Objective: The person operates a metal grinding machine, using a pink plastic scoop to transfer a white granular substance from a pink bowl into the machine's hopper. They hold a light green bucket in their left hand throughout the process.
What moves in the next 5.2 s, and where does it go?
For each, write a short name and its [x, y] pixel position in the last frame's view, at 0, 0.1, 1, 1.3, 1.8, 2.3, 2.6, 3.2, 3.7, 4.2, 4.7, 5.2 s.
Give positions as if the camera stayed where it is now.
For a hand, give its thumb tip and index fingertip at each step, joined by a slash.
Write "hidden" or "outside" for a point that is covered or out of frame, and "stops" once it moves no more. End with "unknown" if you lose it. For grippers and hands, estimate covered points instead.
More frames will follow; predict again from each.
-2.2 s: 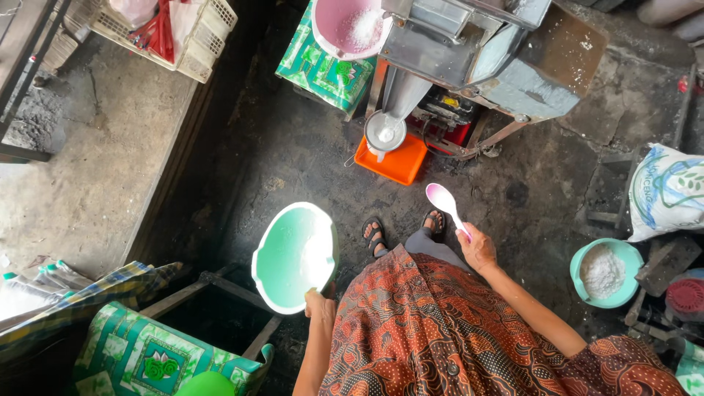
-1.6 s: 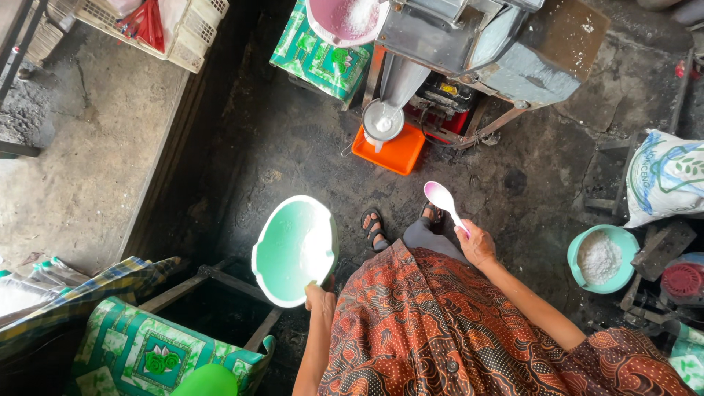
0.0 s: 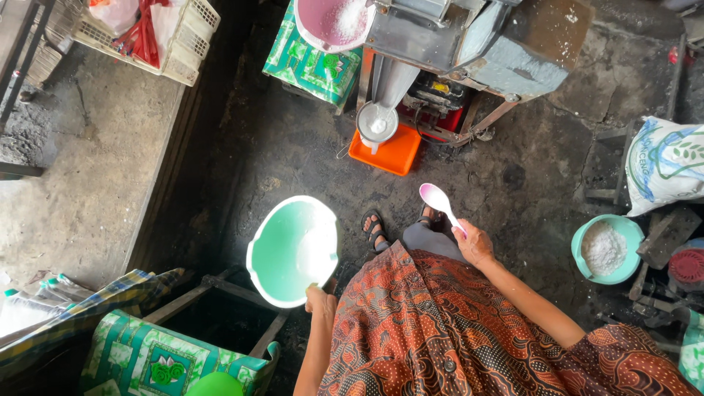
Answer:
light green plastic basin: [293, 251] [292, 246] [318, 222] [324, 223] [323, 259] [251, 243] [179, 220] [193, 139] [171, 64] [207, 39] [258, 5] [265, 2]
pink plastic scoop: [440, 205] [443, 200] [538, 33] outside outside [423, 143] [362, 134] [342, 135] [310, 48] [298, 42] [359, 24] [346, 22]
left hand: [317, 278]/[315, 299] [319, 276]/[316, 295] [347, 253]/[345, 263] [353, 250]/[356, 265] [352, 277]/[355, 291] [278, 272]/[274, 285] [199, 253]/[198, 269] [204, 174]/[196, 194] [171, 101]/[165, 118] [178, 65]/[174, 73] [227, 28]/[222, 29] [236, 20]/[231, 20]
right hand: [455, 228]/[455, 222] [458, 225]/[458, 218] [547, 69]/[537, 77] [562, 6]/[559, 2] [529, 31]/[521, 35] [435, 159]/[437, 163] [375, 152]/[377, 155] [352, 152]/[354, 150] [318, 61]/[322, 66] [295, 57]/[292, 71] [352, 42]/[357, 40] [340, 46]/[344, 42]

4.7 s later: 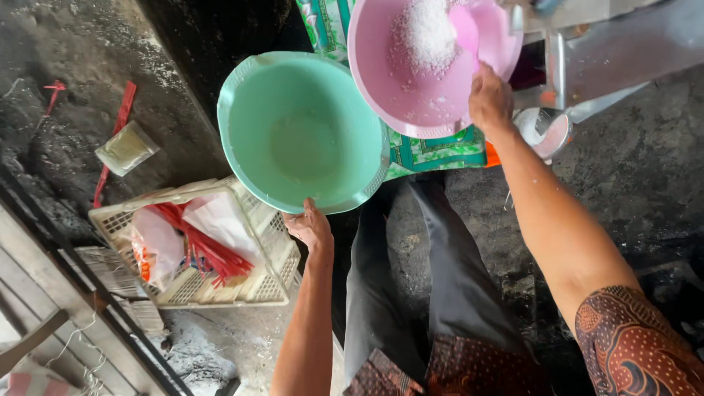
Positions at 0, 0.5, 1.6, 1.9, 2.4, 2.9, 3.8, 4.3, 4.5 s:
light green plastic basin: [304, 132] [316, 125] [325, 228] [353, 283] [418, 339] [471, 358] [569, 329] [593, 359] [602, 361]
pink plastic scoop: [469, 37] [436, 45] [471, 113] [542, 180] [635, 240] outside outside outside outside
left hand: [308, 205]/[294, 202] [315, 191]/[304, 193] [345, 284]/[335, 286] [374, 335]/[367, 340] [447, 392]/[437, 389] outside [620, 364]/[618, 374] [657, 380]/[657, 387] [686, 377]/[679, 377]
right hand: [480, 80]/[477, 65] [458, 95]/[452, 78] [504, 147]/[499, 144] [563, 205]/[560, 209] [662, 268]/[660, 269] outside outside outside outside

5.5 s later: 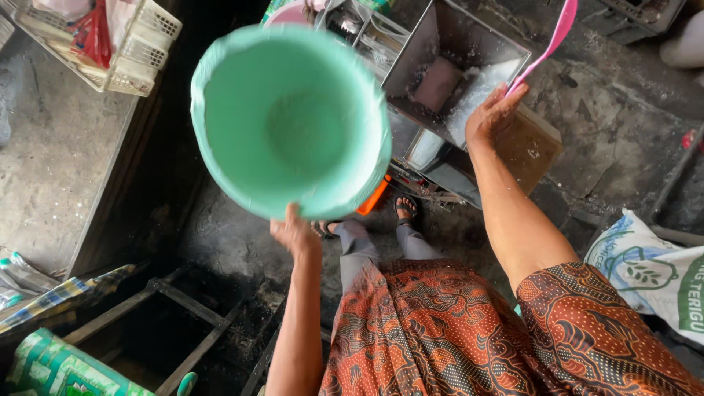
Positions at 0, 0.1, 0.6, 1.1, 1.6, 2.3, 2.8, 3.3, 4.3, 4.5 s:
light green plastic basin: [290, 121] [309, 87] [286, 103] [257, 273] [266, 265] [277, 262] [275, 264] [269, 269] [287, 260] [309, 236]
pink plastic scoop: [556, 37] [557, 38] [568, 35] [475, 57] [463, 79] [446, 101] [426, 94] [443, 67] [457, 161] [396, 195]
left hand: [291, 223]/[296, 211] [311, 173]/[302, 182] [306, 188]/[298, 196] [291, 323]/[287, 328] [293, 332]/[302, 313] [304, 321]/[309, 311] [303, 316]/[302, 320] [302, 314]/[297, 325] [311, 312]/[309, 327] [326, 291]/[315, 292]
right hand: [504, 85]/[522, 83] [505, 84]/[524, 80] [538, 90]/[539, 81] [508, 89]/[511, 82] [498, 76]/[517, 91] [492, 108]/[495, 129] [466, 101]/[469, 104] [486, 88]/[480, 77] [468, 193]/[477, 199] [415, 221]/[421, 224]

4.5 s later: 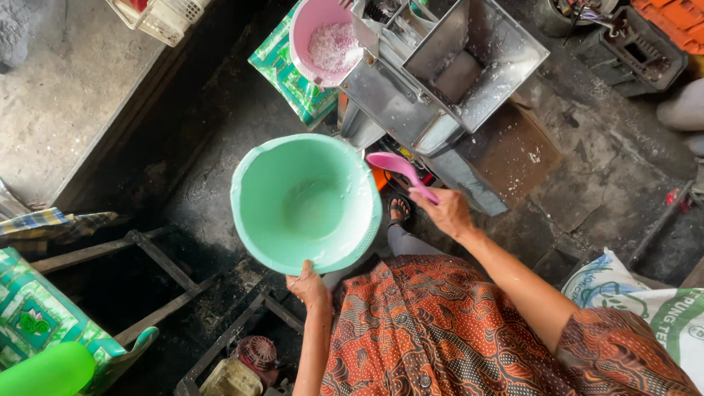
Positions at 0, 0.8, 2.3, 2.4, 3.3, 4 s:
light green plastic basin: [306, 205] [329, 207] [368, 188] [360, 189] [277, 208] [239, 260]
pink plastic scoop: [400, 169] [382, 184] [431, 180] [422, 178] [338, 161] [431, 102]
right hand: [414, 197]/[419, 203] [386, 228]/[395, 236] [421, 224]/[426, 234] [415, 221]/[420, 231] [350, 195]/[368, 208] [461, 126]/[457, 116]

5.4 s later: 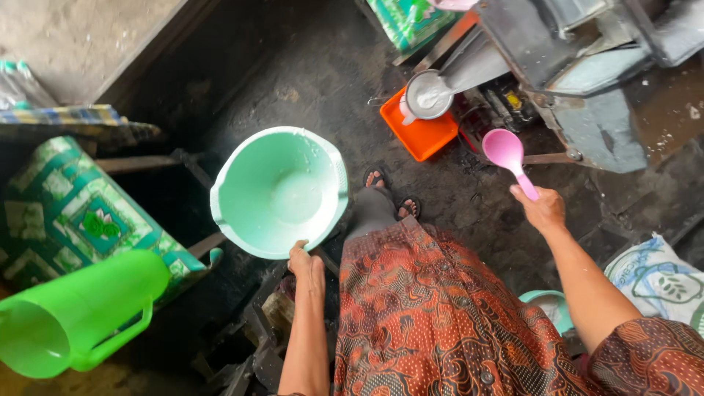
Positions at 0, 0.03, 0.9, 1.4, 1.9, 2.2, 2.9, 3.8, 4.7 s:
light green plastic basin: [279, 192] [278, 195] [238, 159] [229, 145] [234, 117] [274, 109] [352, 134] [340, 155] [384, 137]
pink plastic scoop: [508, 157] [508, 160] [376, 165] [357, 153] [403, 184] [473, 207] [642, 143] outside outside
left hand: [308, 237]/[299, 249] [308, 240]/[299, 251] [245, 206]/[234, 216] [229, 191]/[217, 199] [229, 164]/[211, 169] [263, 159]/[241, 159] [349, 190]/[326, 190] [369, 207]/[360, 206] [404, 195]/[378, 202]
right hand: [514, 189]/[522, 192] [514, 191]/[523, 194] [382, 190]/[389, 201] [362, 179]/[371, 190] [401, 214]/[406, 216] [462, 231]/[458, 235] [621, 171]/[607, 175] outside [696, 27]/outside

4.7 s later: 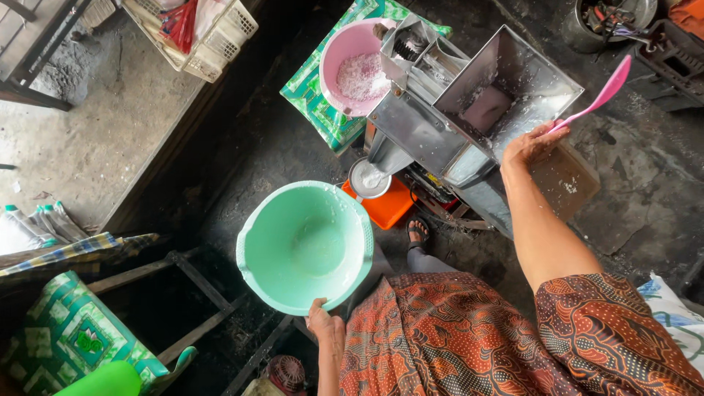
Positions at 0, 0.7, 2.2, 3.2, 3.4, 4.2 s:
pink plastic scoop: [603, 95] [606, 92] [603, 84] [608, 81] stops
right hand: [553, 123]/[571, 126] [557, 122]/[565, 118] [555, 122]/[576, 115] [558, 121]/[582, 114] [559, 120]/[581, 115] [557, 123]/[587, 118]

